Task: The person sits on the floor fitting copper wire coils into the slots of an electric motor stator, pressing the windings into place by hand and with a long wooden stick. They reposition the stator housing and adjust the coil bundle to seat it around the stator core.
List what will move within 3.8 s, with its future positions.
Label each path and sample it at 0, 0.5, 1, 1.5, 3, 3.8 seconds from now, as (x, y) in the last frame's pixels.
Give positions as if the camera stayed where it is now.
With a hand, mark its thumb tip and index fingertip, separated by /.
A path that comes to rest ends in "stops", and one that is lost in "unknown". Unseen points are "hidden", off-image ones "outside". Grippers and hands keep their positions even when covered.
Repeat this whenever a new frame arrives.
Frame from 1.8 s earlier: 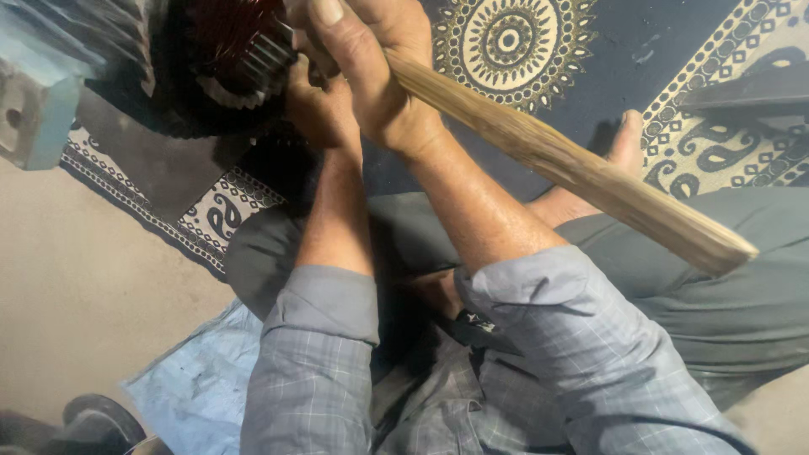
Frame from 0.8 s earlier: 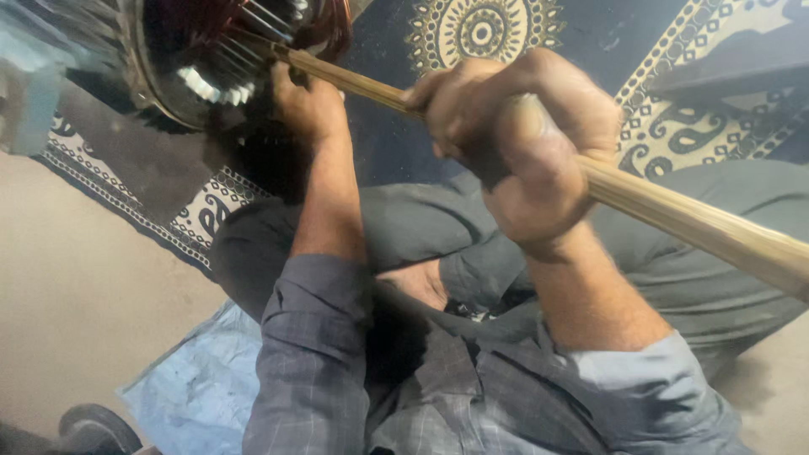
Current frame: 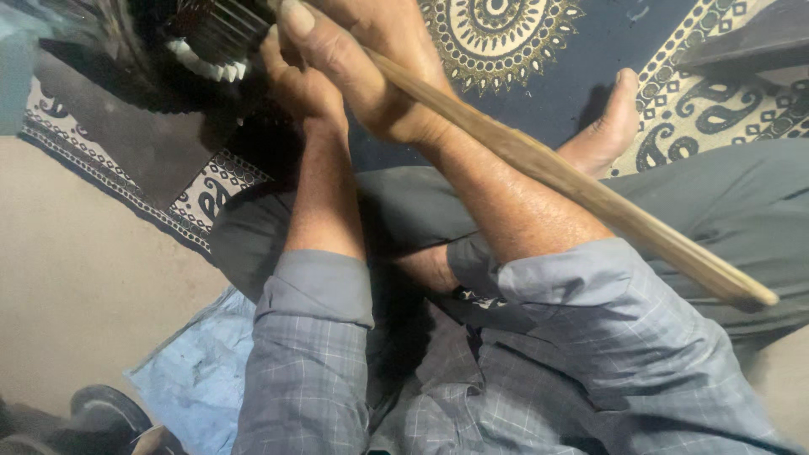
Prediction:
long wooden stick: (487, 129) (627, 186) (473, 106) (460, 128) (553, 156) (483, 161)
left hand: (311, 42)/(279, 28) (301, 25)/(280, 16) (332, 39)/(307, 30) (312, 30)/(296, 24) (359, 22)/(338, 14) (347, 16)/(328, 15)
right hand: (310, 21)/(293, 26) (545, 131)/(496, 147) outside/(284, 24) (288, 8)/(282, 38) (516, 134)/(501, 154) (402, 116)/(392, 125)

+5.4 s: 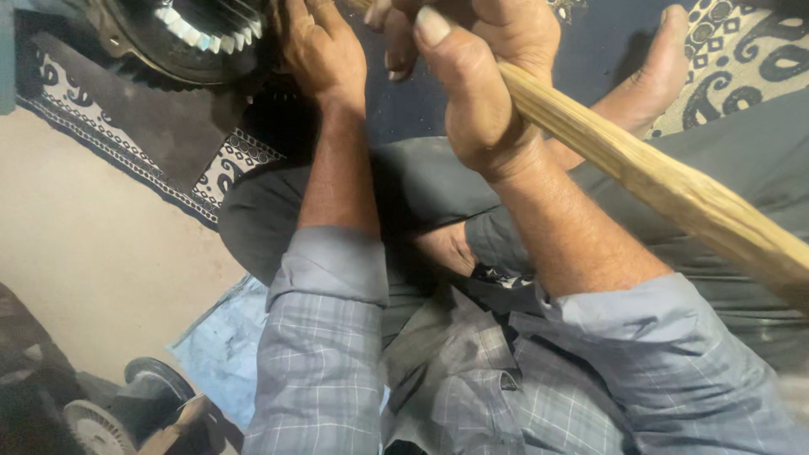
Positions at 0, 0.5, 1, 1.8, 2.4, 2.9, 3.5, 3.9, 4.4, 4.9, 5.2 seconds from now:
long wooden stick: (556, 114) (511, 72) (472, 36) (423, 41) (502, 97) (441, 62) (429, 49) (474, 68) (388, 88) (466, 126) (433, 123)
left hand: outside (345, 33)/(327, 20) (325, 16)/outside (357, 23)/outside outside outside/(371, 5) outside outside/(381, 2) outside/(386, 4) outside outside/(373, 1)

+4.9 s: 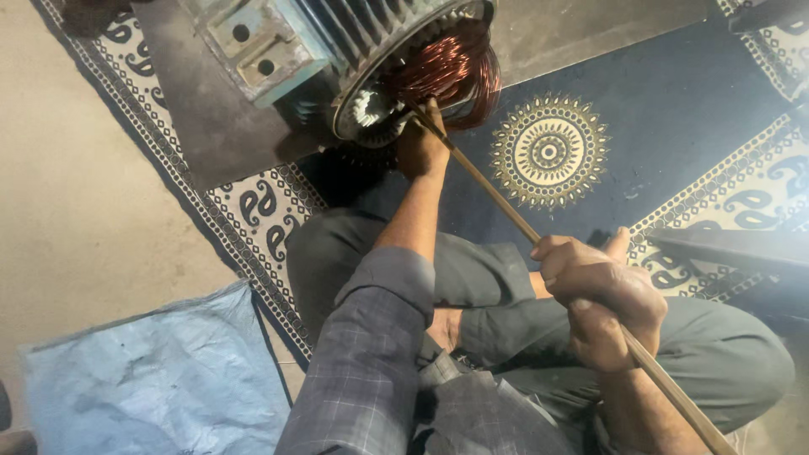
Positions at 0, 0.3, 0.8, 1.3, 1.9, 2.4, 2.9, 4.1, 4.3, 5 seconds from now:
long wooden stick: (575, 281) (589, 275) (579, 251) (618, 265) (641, 286) (616, 268) (658, 136) (587, 97) stops
copper wire coil bundle: (449, 72) (449, 72) (449, 72) (449, 72) (449, 72) (449, 72) (449, 72) (445, 78) (447, 87) (441, 90)
left hand: (434, 103)/(430, 120) (425, 105)/(422, 119) (427, 113)/(423, 127) (426, 116)/(422, 123) (426, 110)/(416, 116) (425, 103)/(421, 108) (423, 98)/(419, 99) (405, 113)/(401, 108) (409, 124)/(407, 119) (412, 129)/(401, 111)
right hand: (583, 308)/(563, 290) (590, 313)/(564, 291) (573, 271)/(550, 251) (612, 292)/(589, 269) (620, 291)/(597, 273) (643, 289)/(627, 276) outside (417, 136)/(413, 113) (429, 147)/(421, 123) (431, 149)/(427, 137)

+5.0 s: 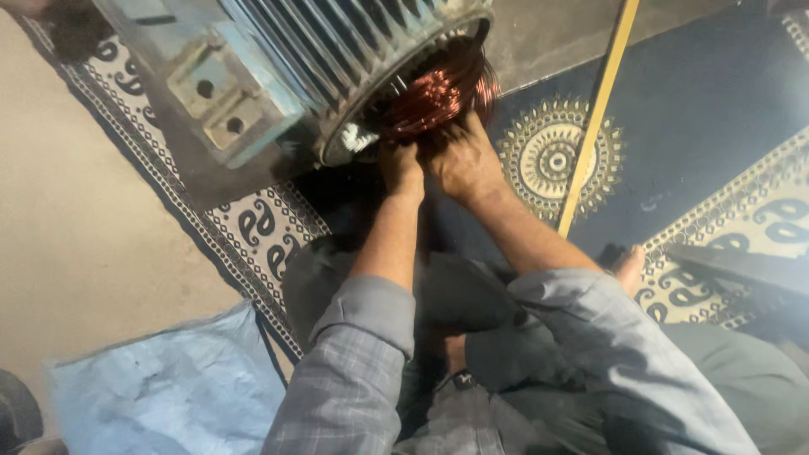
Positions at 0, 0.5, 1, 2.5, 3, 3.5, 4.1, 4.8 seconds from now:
copper wire coil bundle: (440, 97) (421, 86) (434, 95) (439, 91) (447, 93) (457, 93) (451, 95) (458, 82)
left hand: (416, 129)/(404, 109) (395, 116)/(385, 100) (406, 126)/(403, 112) (401, 134)/(400, 116) (406, 123)/(411, 108) (415, 117)/(422, 104) (434, 134)/(416, 116) (466, 147)/(464, 155)
right hand: (435, 152)/(431, 139) (404, 135)/(400, 126) (418, 152)/(415, 138) (415, 142)/(409, 124) (421, 140)/(414, 122) (436, 144)/(425, 129) (440, 153)/(432, 134) (496, 209)/(494, 197)

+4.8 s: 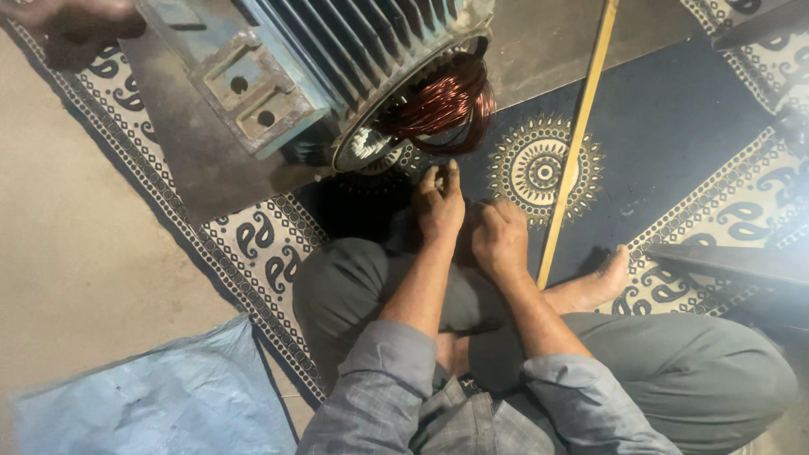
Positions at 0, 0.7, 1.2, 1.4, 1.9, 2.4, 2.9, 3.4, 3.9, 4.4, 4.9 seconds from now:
copper wire coil bundle: (445, 105) (463, 93) (469, 108) (470, 116) (463, 107) (483, 117) (460, 99) (460, 108) (447, 104) (452, 103) (455, 90)
left hand: (455, 164)/(452, 173) (497, 150)/(467, 115) (495, 146)/(476, 123) (489, 142)/(474, 121) (503, 160)/(485, 138) (509, 149)/(494, 126) (501, 154)/(487, 121) (485, 142)/(477, 118) (477, 137)/(465, 109) (473, 139)/(466, 107) (452, 164)/(434, 161)
right hand: (485, 223)/(482, 211) (512, 130)/(519, 135) (486, 115)/(476, 108) (487, 122)/(488, 115) (490, 140)/(488, 130) (488, 152)/(488, 117) (509, 139)/(510, 116) (492, 125)/(512, 83) (481, 122)/(501, 68) (478, 111)/(490, 76) (509, 173)/(515, 149)

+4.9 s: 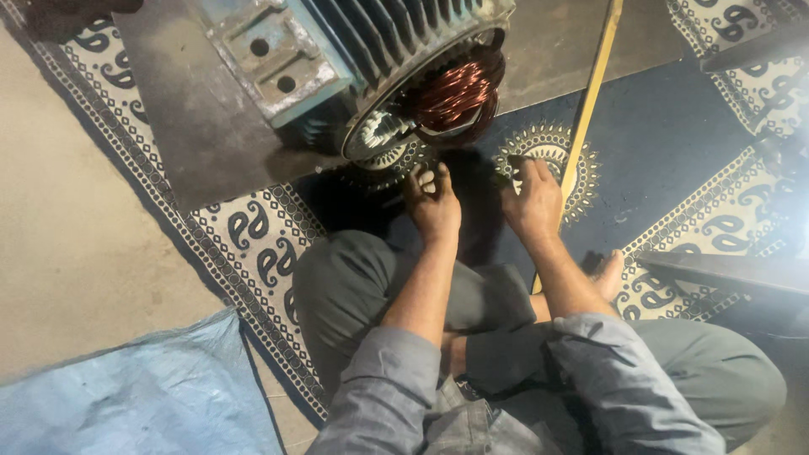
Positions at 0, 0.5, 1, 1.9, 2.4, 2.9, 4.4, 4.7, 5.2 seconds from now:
copper wire coil bundle: (455, 95) (454, 103) (459, 137) (458, 137) (452, 116) (449, 134) (464, 100) (478, 115) (480, 131)
left hand: (448, 167)/(430, 163) (488, 167)/(452, 133) (479, 162)/(467, 143) (473, 158)/(463, 137) (479, 161)/(461, 137) (468, 160)/(458, 140) (450, 139)/(456, 145) (459, 149)/(463, 160) (455, 147)/(452, 146)
right hand: (505, 178)/(512, 155) (504, 139)/(499, 129) (504, 147)/(508, 145) (498, 142)/(503, 142) (490, 138)/(501, 142) (501, 148)/(506, 148) (484, 115)/(525, 66) (504, 87)/(504, 57) (503, 96)/(509, 84)

